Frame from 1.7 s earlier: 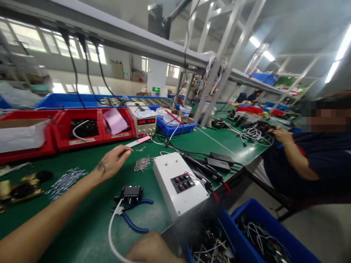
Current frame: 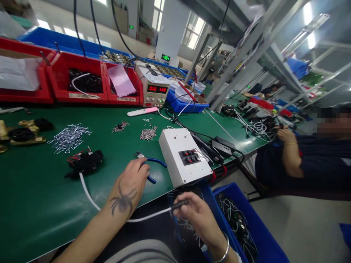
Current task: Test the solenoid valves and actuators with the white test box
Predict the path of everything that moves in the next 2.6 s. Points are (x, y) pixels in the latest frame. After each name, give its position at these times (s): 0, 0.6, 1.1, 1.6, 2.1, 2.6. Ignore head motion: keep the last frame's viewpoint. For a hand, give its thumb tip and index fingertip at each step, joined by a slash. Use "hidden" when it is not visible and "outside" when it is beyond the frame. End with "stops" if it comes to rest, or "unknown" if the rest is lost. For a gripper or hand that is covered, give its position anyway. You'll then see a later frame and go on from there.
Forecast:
left hand: (151, 174)/(153, 175) (164, 213)/(169, 204) (154, 220)/(160, 210) (153, 226)/(157, 215) (149, 221)/(155, 215) (151, 226)/(155, 214)
right hand: (180, 206)/(178, 200) (178, 187)/(179, 190) (172, 207)/(170, 206) (199, 203)/(190, 197) (195, 204)/(187, 198) (191, 206)/(184, 199)

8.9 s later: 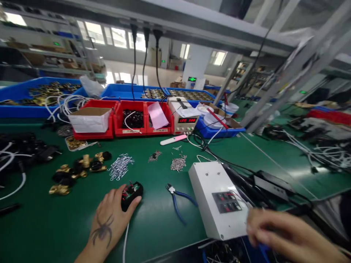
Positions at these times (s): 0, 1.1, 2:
black actuator with white cable: (132, 194) (140, 261) outside
left hand: (136, 194)/(124, 187) outside/(145, 229) outside/(139, 218)

